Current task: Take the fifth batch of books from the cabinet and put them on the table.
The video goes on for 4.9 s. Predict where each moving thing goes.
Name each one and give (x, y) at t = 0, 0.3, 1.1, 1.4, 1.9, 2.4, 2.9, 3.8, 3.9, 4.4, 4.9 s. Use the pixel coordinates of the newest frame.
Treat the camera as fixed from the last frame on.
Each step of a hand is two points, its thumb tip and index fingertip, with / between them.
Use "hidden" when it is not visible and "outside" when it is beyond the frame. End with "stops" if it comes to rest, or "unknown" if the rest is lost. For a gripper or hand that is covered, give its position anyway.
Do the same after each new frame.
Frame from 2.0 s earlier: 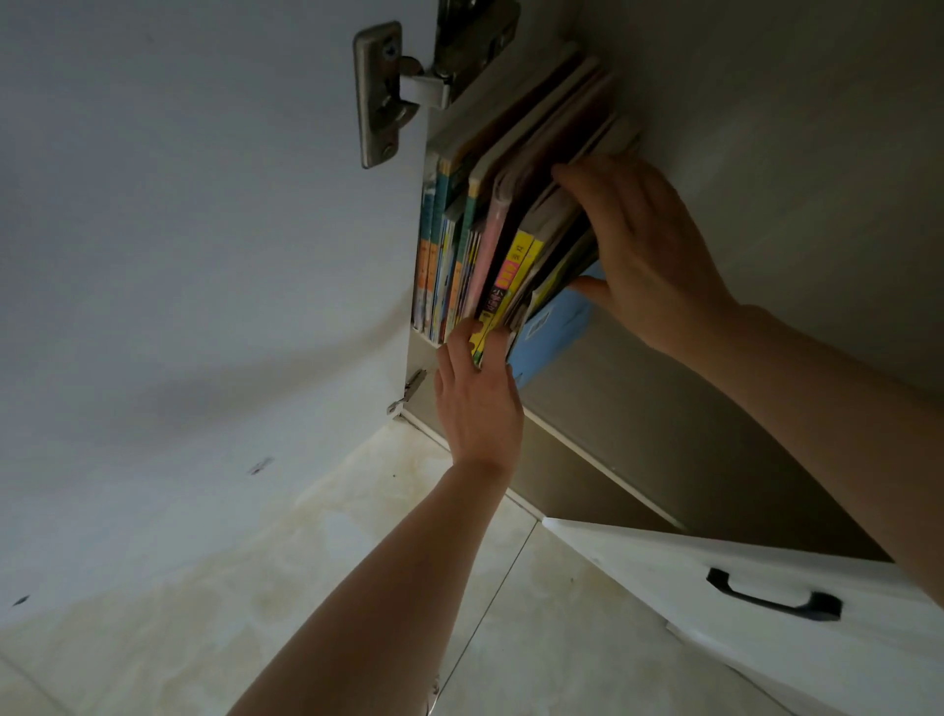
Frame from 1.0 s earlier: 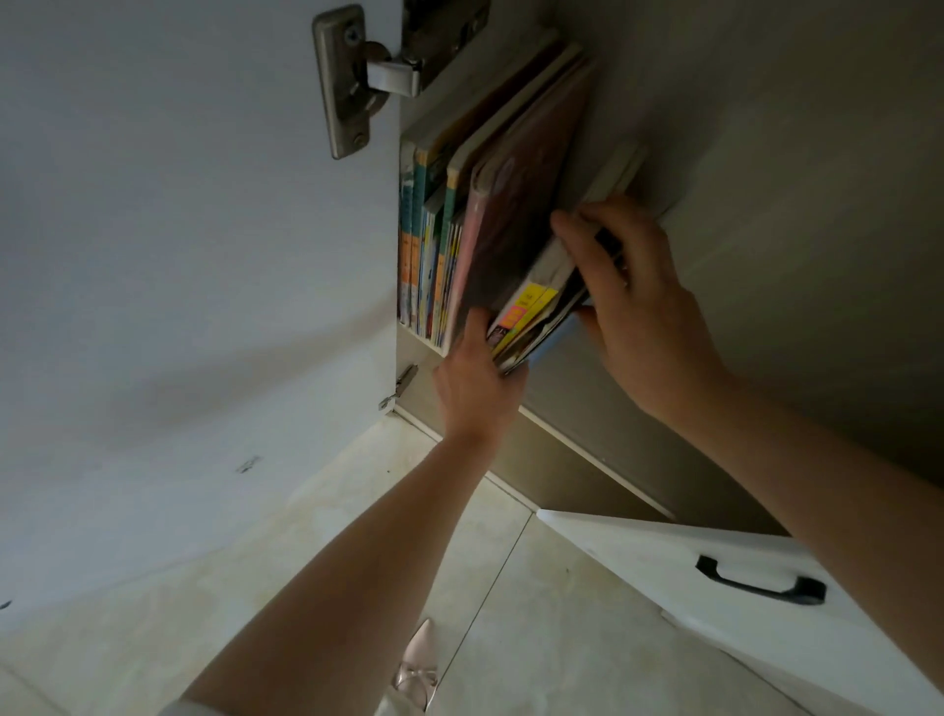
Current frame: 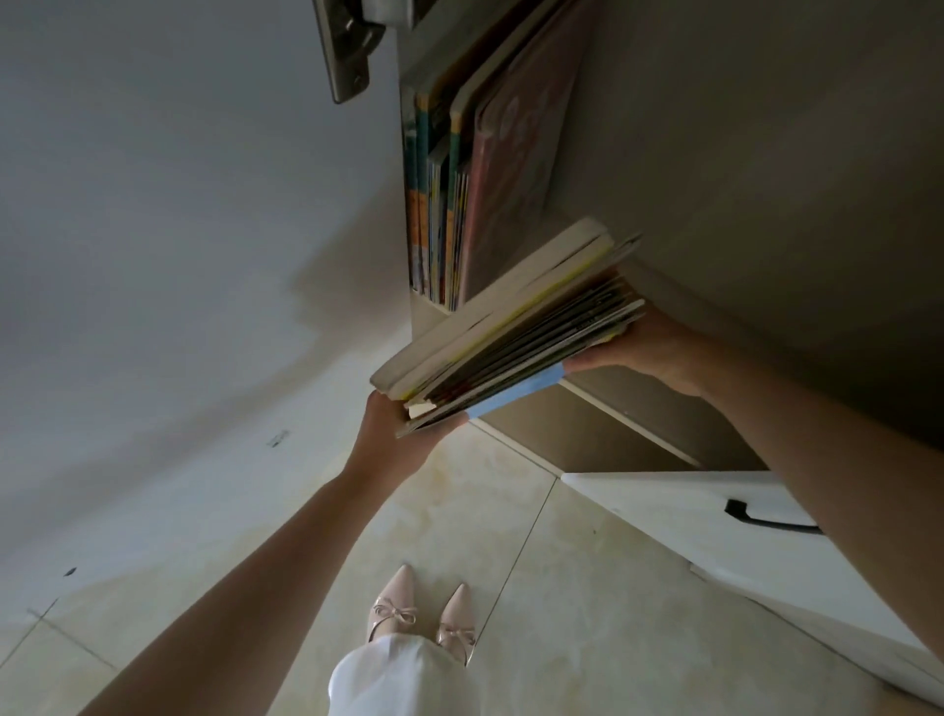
stack of books with light blue cover on top: (513, 328) (516, 358) hidden hidden hidden hidden hidden hidden hidden hidden hidden
left hand: (469, 415)/(453, 367) (483, 447)/(462, 379) unknown
right hand: (570, 370)/(563, 307) (590, 379)/(581, 339) unknown

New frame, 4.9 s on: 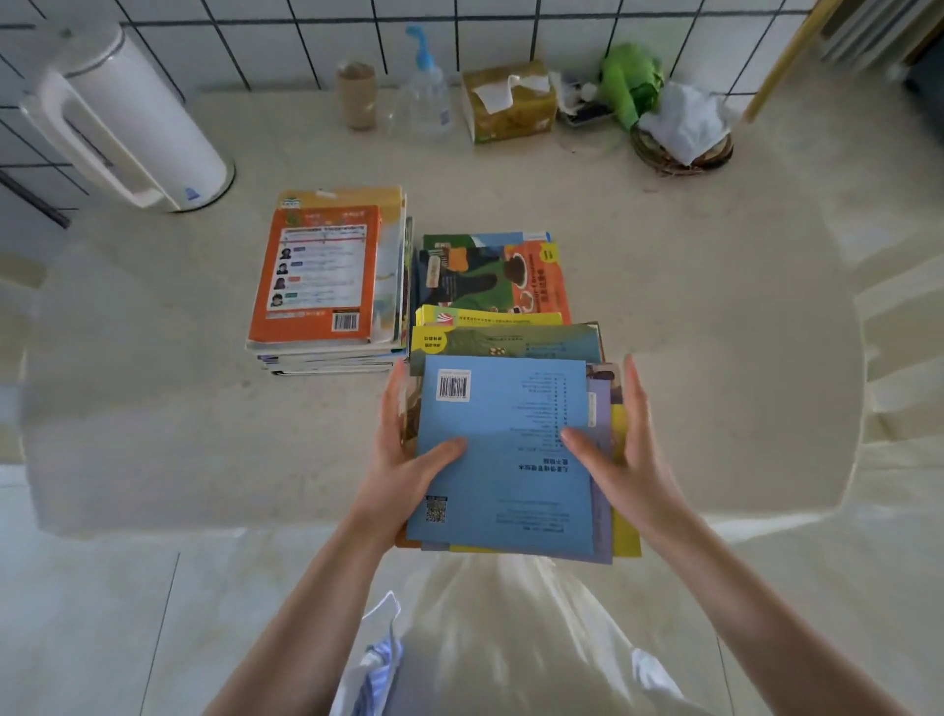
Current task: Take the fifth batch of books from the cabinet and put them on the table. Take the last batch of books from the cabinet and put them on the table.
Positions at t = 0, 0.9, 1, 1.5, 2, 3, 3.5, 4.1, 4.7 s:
stack of books with light blue cover on top: (513, 440) (504, 388) (515, 388) (512, 399) (514, 348) (500, 285) (497, 286) stops
left hand: (463, 443)/(405, 361) (469, 403)/(440, 391) (472, 421)/(438, 374) (479, 433)/(450, 399) (467, 396)/(448, 369) (454, 278)/(424, 278) (453, 288)/(422, 267) (509, 302)/(505, 263) (610, 479)/(633, 467)
right hand: (560, 432)/(623, 358) (557, 427)/(558, 370) (565, 430)/(560, 381) (562, 438)/(559, 398) (574, 384)/(567, 353) (537, 275)/(549, 269) (532, 282)/(547, 273) (598, 333)/(611, 287) (653, 561)/(682, 540)

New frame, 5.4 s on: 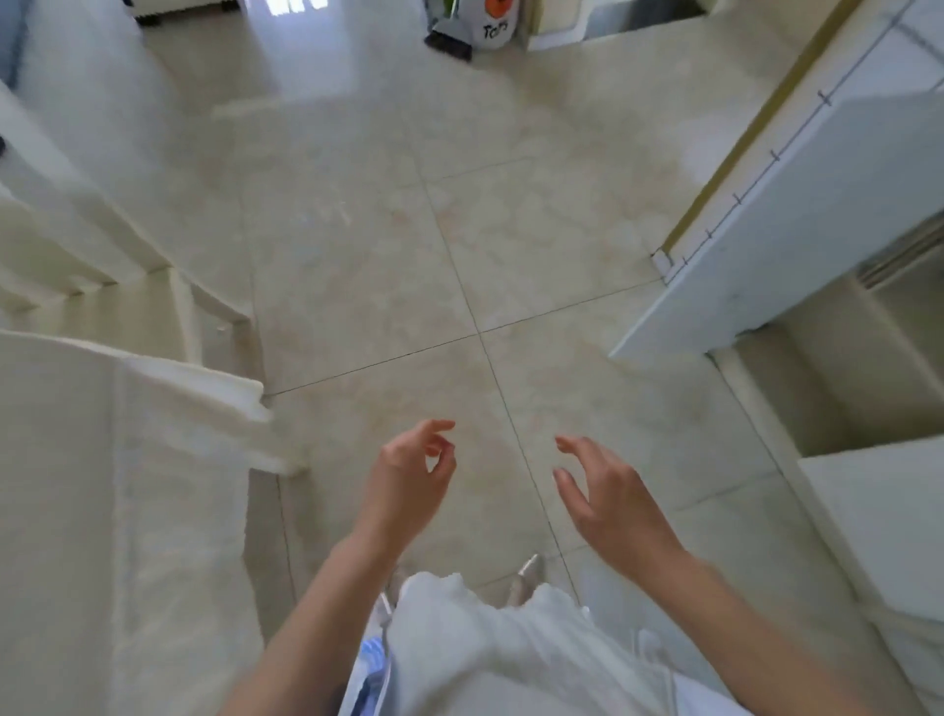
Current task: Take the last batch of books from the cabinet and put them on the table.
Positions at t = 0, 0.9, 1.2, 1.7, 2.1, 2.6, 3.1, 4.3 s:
stack of books with red English textbook on top: (903, 251) (903, 251) (903, 251) (903, 251) (904, 253) (903, 259) (915, 283) (921, 325)
left hand: (448, 453)/(454, 429) (886, 304)/(901, 296) outside outside outside outside outside/(938, 222) outside
right hand: (559, 470)/(556, 441) outside outside outside outside outside outside outside

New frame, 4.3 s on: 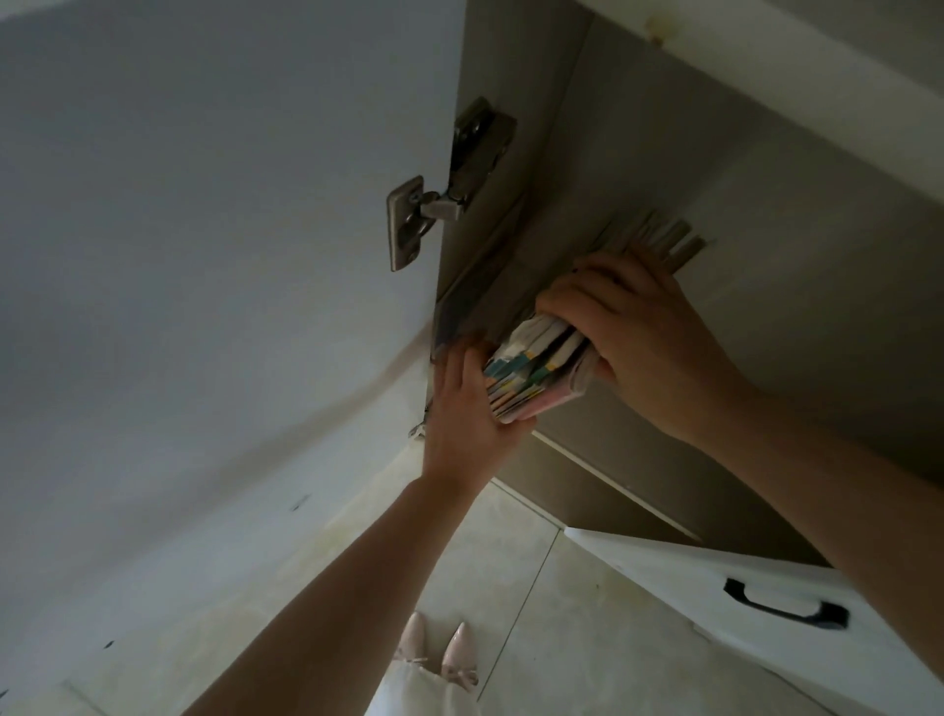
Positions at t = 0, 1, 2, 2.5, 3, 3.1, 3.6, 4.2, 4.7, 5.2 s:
stack of books with red English textbook on top: (568, 337) (557, 310) hidden hidden (517, 413) (519, 452) outside hidden hidden hidden
left hand: (541, 400)/(492, 340) (530, 372)/(485, 320) unknown
right hand: (586, 367)/(543, 300) (573, 330)/(535, 264) unknown

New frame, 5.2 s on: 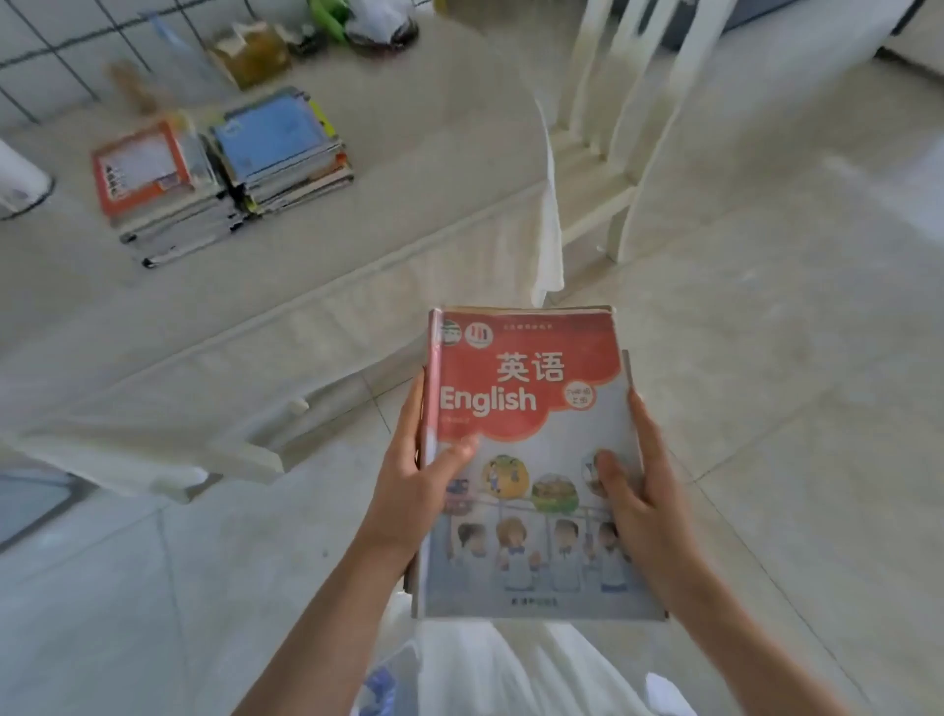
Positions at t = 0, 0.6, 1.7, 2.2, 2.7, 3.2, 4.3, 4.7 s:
stack of books with red English textbook on top: (531, 462) (284, 372) (215, 171) (209, 161) (244, 193) (242, 188) (239, 80) (234, 82)
left hand: (476, 434)/(440, 363) (250, 385)/(182, 345) (201, 191)/(188, 206) (213, 224)/(186, 204) (226, 246)/(207, 243) (236, 240)/(221, 243) (220, 102)/(219, 125) (209, 113)/(199, 124)
right hand: (599, 454)/(626, 389) (353, 343)/(344, 290) (268, 172)/(263, 153) (271, 186)/(255, 140) (300, 207)/(291, 184) (294, 214)/(288, 198) (268, 87)/(283, 104) (263, 96)/(268, 81)

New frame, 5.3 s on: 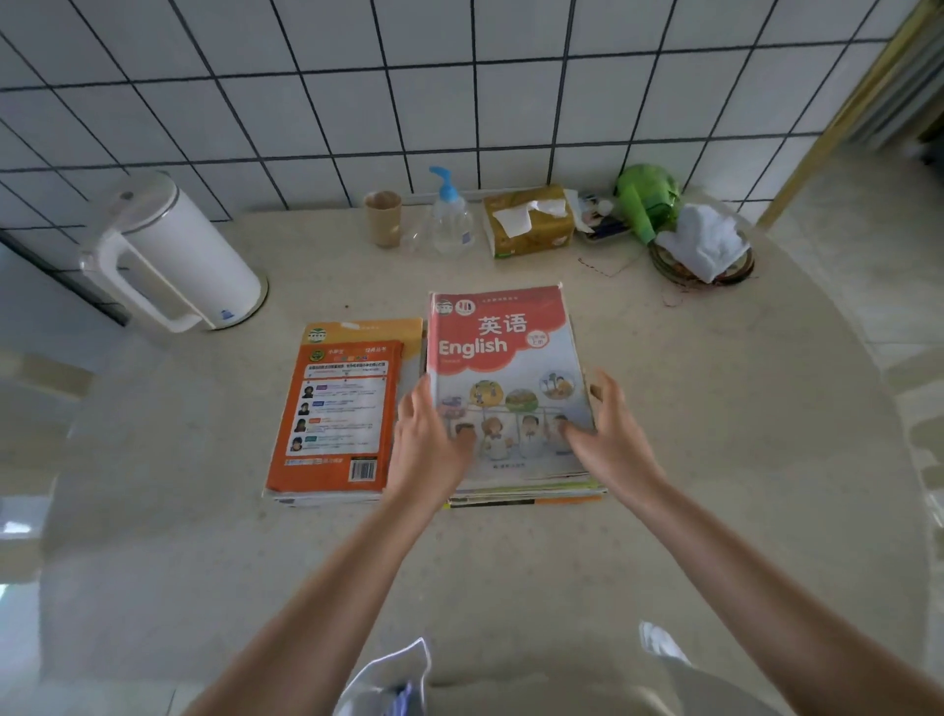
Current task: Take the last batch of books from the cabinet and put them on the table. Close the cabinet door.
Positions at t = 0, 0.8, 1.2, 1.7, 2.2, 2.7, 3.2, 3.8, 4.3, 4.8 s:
stack of books with red English textbook on top: (509, 391) (527, 421) hidden hidden hidden hidden hidden hidden hidden hidden
left hand: (472, 424)/(440, 372) (699, 686)/(739, 679) outside unknown
right hand: (558, 419)/(585, 365) outside outside unknown

